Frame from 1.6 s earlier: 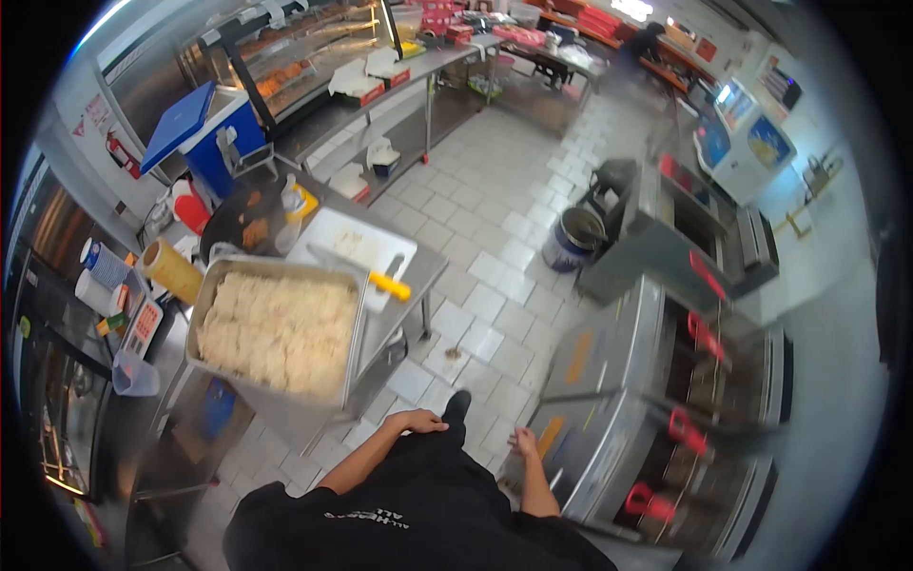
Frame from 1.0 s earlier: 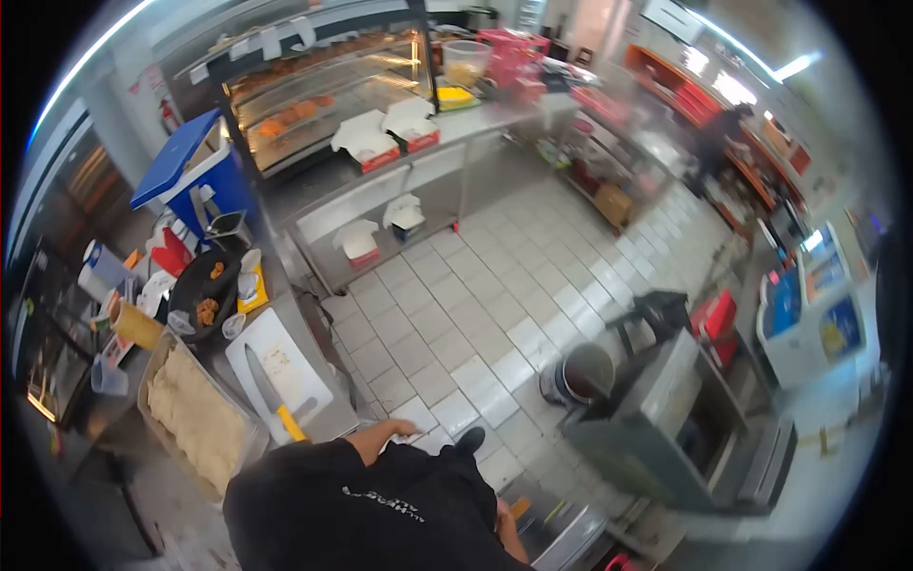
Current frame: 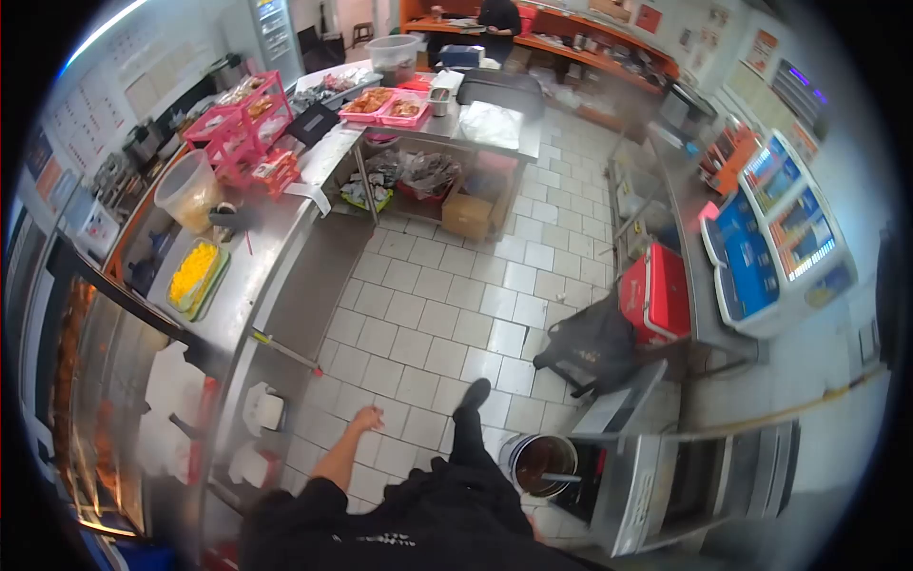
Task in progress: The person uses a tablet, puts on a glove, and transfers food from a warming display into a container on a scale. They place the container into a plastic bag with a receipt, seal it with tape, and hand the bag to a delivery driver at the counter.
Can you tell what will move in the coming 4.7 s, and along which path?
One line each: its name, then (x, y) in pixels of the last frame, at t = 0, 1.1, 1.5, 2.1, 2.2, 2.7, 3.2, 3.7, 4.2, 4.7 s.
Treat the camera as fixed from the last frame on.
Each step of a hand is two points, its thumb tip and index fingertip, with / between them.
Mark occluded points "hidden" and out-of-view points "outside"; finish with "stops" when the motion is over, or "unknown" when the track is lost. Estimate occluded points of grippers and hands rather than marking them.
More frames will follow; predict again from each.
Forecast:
left hand: (386, 410)/(383, 413) (520, 226)/(517, 224) (460, 176)/(456, 180) (343, 129)/(326, 124) (340, 126)/(321, 120) (336, 123)/(318, 117) (336, 129)/(321, 129) (425, 210)/(432, 221) (506, 381)/(507, 378) (515, 478)/(513, 473)
right hand: (514, 503)/(513, 502) (554, 234)/(552, 241) (550, 213)/(548, 223) (549, 167)/(549, 178) (550, 169)/(548, 182) (544, 164)/(538, 177) (539, 154)/(539, 170) (445, 174)/(450, 184) (390, 301)/(392, 304) (387, 469)/(390, 470)

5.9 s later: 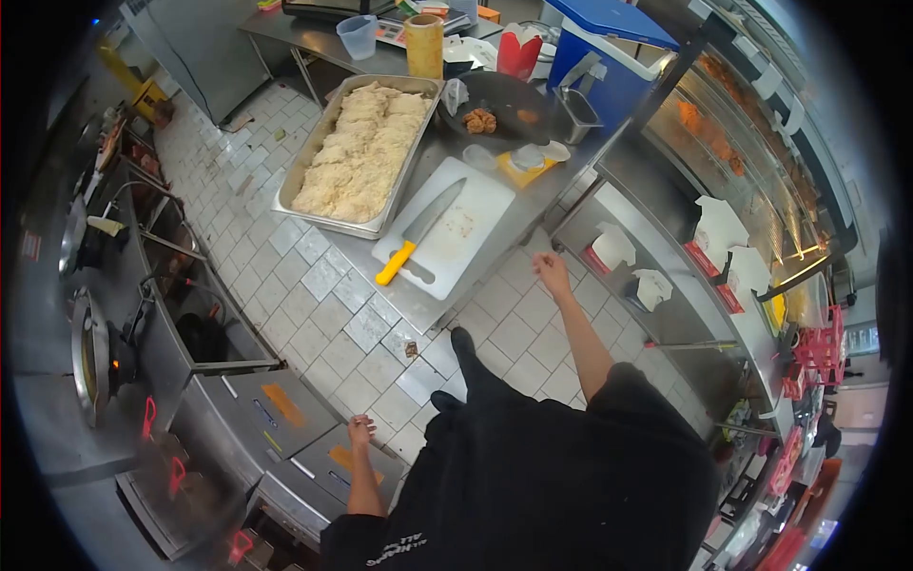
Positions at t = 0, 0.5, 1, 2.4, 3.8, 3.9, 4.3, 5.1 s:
left hand: (366, 418)/(366, 414) (389, 356)/(389, 356) (283, 193)/(280, 173) (254, 64)/(264, 62) outside outside outside outside
right hand: (534, 256)/(534, 259) (476, 159)/(487, 159) (291, 153)/(298, 157) (251, 63)/(254, 61) (289, 19)/(292, 20) stops

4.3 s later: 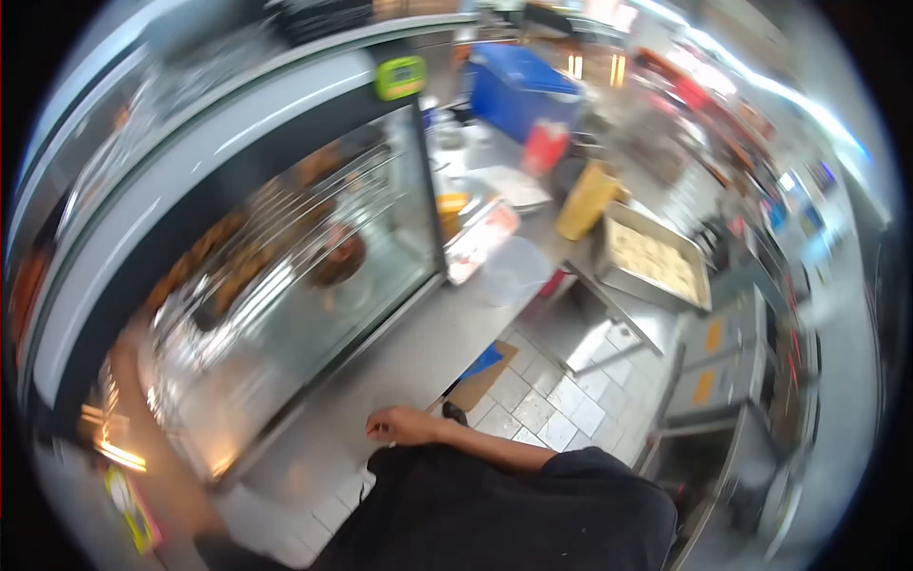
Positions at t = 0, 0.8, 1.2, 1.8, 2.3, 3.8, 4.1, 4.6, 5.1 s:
white and orange paper food box: (451, 213) (451, 213) (451, 213) (451, 213) (451, 213) (455, 186) (463, 188) stops
handful of fried food pieces: hidden hidden (130, 333) (145, 315) (131, 331) (444, 227) (448, 219) (454, 205) (454, 205)
left hand: (170, 271)/(172, 244) (143, 340)/(146, 326) (123, 342)/(129, 317) (136, 330)/(146, 305) (120, 334)/(128, 312) (456, 215)/(450, 203) (458, 207)/(456, 197) (484, 211)/(481, 199) (162, 337)/(148, 323)
right hand: (374, 436)/(373, 433) (365, 449)/(362, 445) (368, 453)/(366, 449) (372, 444)/(371, 440) (371, 435)/(371, 432) (533, 369)/(531, 370) (527, 372)/(524, 370) (531, 372)/(528, 372) (523, 381)/(523, 382)

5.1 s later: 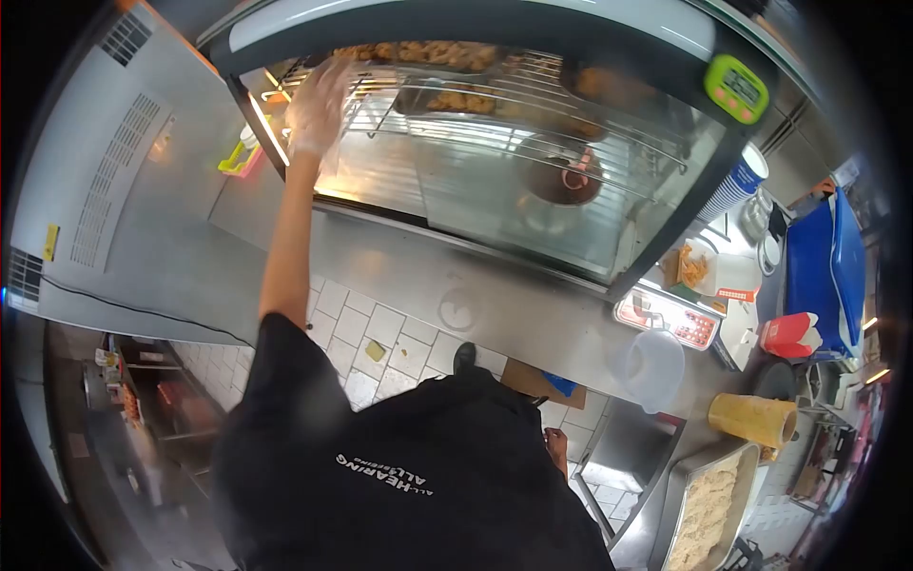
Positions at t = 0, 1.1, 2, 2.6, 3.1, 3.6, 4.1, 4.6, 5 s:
handful of fried food pieces: hidden (301, 80) (710, 260) (695, 270) (705, 255) hidden hidden hidden hidden
left hand: (343, 79)/(345, 62) (305, 77)/(307, 72) (707, 277)/(706, 262) (697, 277)/(692, 263) (705, 252)/(706, 246) (704, 260)/(701, 252) (710, 259)/(707, 250) (719, 274)/(711, 260) (681, 315)/(671, 309)
right hand: (545, 427)/(545, 428) (528, 417)/(528, 420) (581, 463)/(577, 460) (597, 444)/(592, 442) (598, 451)/(593, 448) (588, 458)/(583, 456) (595, 450)/(591, 448) (592, 454)/(587, 452) (708, 365)/(703, 365)

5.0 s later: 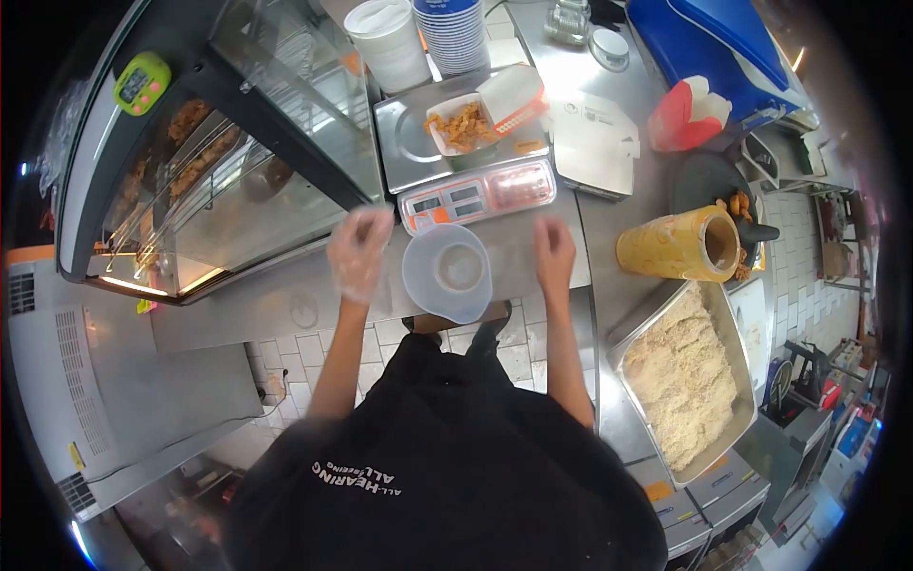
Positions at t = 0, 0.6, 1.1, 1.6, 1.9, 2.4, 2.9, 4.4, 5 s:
white and orange paper food box: (484, 116) (517, 142) (629, 472) (666, 534) (729, 501) (797, 446) (837, 342) (816, 173) (822, 183)
handful of fried food pieces: (464, 127) (492, 154) (603, 454) (652, 523) (718, 490) (786, 442) (828, 346) (805, 178) (810, 181)
left hand: (386, 217)/(382, 216) (366, 328)/(365, 328) (474, 425)/(469, 418) (603, 535)/(603, 517) (690, 493)/(689, 483) (773, 380)/(766, 371) (723, 313)/(718, 309) (817, 176)/(809, 169) (812, 173)/(803, 168)
right hand: (538, 223)/(539, 224) (527, 163)/(523, 164) (615, 500)/(613, 488) (657, 547)/(653, 542) (719, 517)/(717, 509) (794, 458)/(790, 454) (841, 354)/(837, 357) (825, 190)/(821, 187) (830, 158)/(815, 164)

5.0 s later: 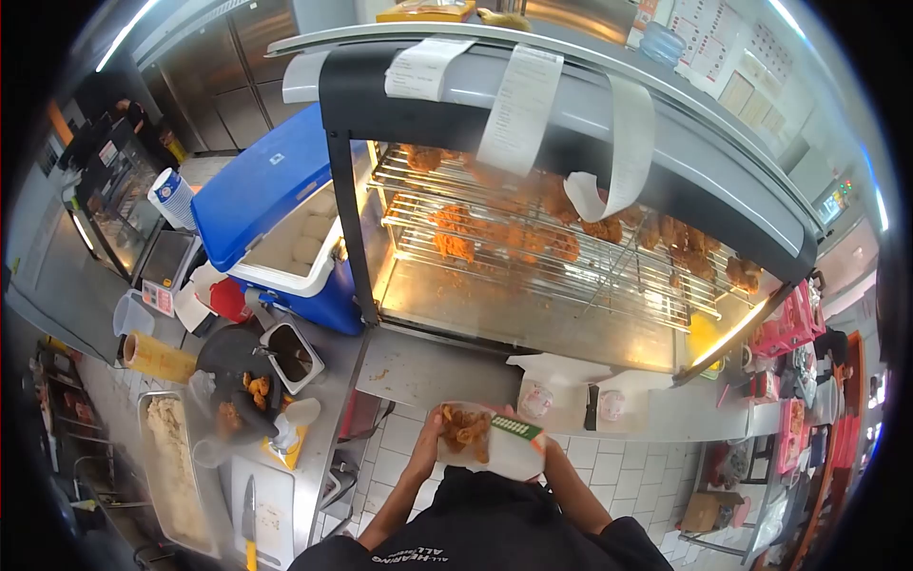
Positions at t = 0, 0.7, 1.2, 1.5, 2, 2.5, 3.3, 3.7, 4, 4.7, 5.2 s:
white and orange paper food box: (488, 440) (483, 444) (586, 471) (657, 482) (721, 448) (745, 418) (732, 413) (733, 422) (736, 425) (735, 423) (757, 430)
handful of fried food pieces: (464, 430) (456, 433) (575, 452) (656, 466) (723, 433) (747, 410) hidden hidden hidden hidden hidden
left hand: (435, 416)/(448, 406) (398, 419)/(415, 434) (486, 495)/(480, 498) (627, 479)/(637, 460) (709, 466)/(720, 461) (734, 435)/(740, 427) (732, 402)/(725, 398) (738, 407)/(731, 406) (741, 411)/(737, 404) (738, 415)/(734, 408) (760, 431)/(761, 418)
right hand: (508, 406)/(476, 407) (475, 417)/(465, 414) (581, 450)/(554, 443) (682, 464)/(662, 453) (729, 439)/(714, 434) (747, 442)/(749, 435) (745, 401)/(737, 402) (751, 391)/(750, 385) (743, 366)/(740, 366) (719, 384)/(720, 389) (759, 426)/(758, 426)

